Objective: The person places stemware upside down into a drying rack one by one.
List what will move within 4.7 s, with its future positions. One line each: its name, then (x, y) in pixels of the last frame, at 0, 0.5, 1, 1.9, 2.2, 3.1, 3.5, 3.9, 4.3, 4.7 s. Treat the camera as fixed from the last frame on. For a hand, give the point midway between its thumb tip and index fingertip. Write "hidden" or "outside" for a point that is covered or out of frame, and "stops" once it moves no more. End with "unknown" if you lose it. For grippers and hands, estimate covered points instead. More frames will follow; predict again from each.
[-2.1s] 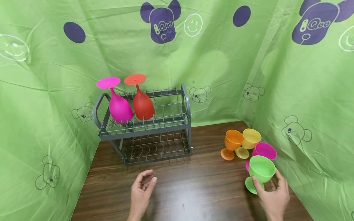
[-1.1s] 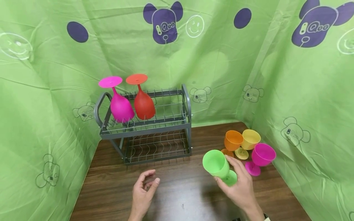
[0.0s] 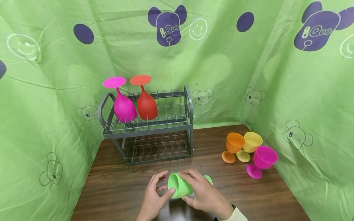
green plastic goblet: (184, 185) (184, 187) (186, 185) (182, 169) (185, 168) (186, 167) (189, 152) (186, 126) (177, 102) (170, 92)
left hand: (170, 182) (174, 186) (173, 184) (167, 176) (170, 176) (166, 175) (155, 174) (135, 167) (121, 162) (117, 156)
right hand: (179, 188) (178, 191) (179, 189) (193, 173) (191, 171) (190, 168) (192, 154) (189, 126) (180, 101) (171, 89)

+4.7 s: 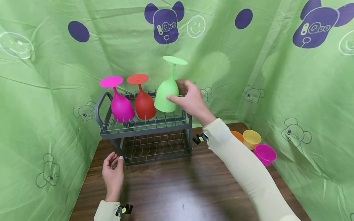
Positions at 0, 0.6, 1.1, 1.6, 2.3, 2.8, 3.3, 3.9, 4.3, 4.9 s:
green plastic goblet: (168, 91) (167, 95) (167, 98) stops
left hand: (115, 156) (110, 149) (113, 147) (113, 147) (111, 153) (127, 162) (134, 171) (140, 177) (139, 179) (141, 182)
right hand: (169, 88) (166, 93) (166, 97) (167, 98) (179, 97) (210, 120) (231, 143) (241, 149) (240, 146) (236, 143)

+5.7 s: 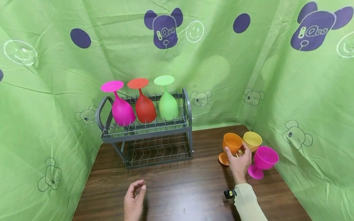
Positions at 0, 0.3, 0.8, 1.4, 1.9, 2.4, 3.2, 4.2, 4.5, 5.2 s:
orange plastic goblet: (231, 146) (228, 146) (221, 149) (205, 164) (188, 175) (185, 181) (181, 190) (182, 187) (183, 183) (184, 182)
left hand: (142, 185) (139, 184) (142, 183) (147, 183) (155, 183) (163, 184) (168, 189) stops
right hand: (235, 146) (232, 145) (226, 150) (207, 163) (189, 175) (180, 183) (173, 195) (180, 191) (187, 187) (190, 183)

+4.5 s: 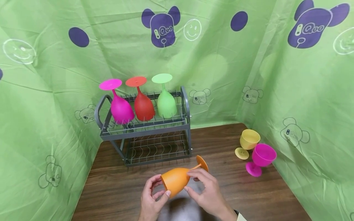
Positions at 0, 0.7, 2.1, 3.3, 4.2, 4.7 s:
orange plastic goblet: (179, 179) (181, 178) (175, 173) (151, 158) (138, 147) (136, 148)
left hand: (164, 185) (165, 187) (154, 181) (114, 155) (113, 148) (112, 147)
right hand: (185, 183) (188, 179) (179, 174) (151, 160) (137, 148) (134, 150)

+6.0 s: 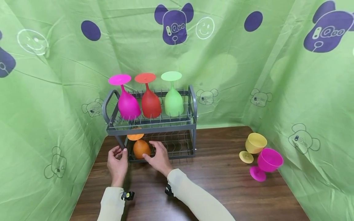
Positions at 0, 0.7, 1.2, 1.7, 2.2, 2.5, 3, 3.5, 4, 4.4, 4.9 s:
magenta plastic goblet: (267, 163) (267, 163) (267, 163) (267, 163) (267, 163) (267, 163) (268, 162) (268, 162) (265, 162) (259, 159) (248, 154)
left hand: (119, 149) (135, 160) (147, 166) (156, 169) (158, 173) (159, 174) (159, 176) (158, 178) (158, 179) (158, 179) (154, 176)
right hand: (144, 149) (170, 159) (204, 161) (243, 164) (269, 166) (277, 165) (275, 163) (271, 163) (269, 163) (261, 161) (251, 157)

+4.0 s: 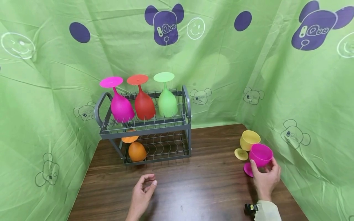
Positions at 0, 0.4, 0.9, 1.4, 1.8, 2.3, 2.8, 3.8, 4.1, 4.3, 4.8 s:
magenta plastic goblet: (259, 158) (253, 156) (242, 151) (224, 153) (210, 157) (193, 167) (183, 176) (180, 175) (176, 170) (175, 168) (174, 168)
left hand: (154, 180) (154, 180) (150, 178) (150, 179) (155, 179) (163, 181) (167, 181) (166, 180) (161, 177) stops
right hand: (263, 159) (255, 158) (245, 154) (228, 157) (212, 162) (192, 172) (179, 183) (178, 182) (182, 175) (184, 173) (182, 170)

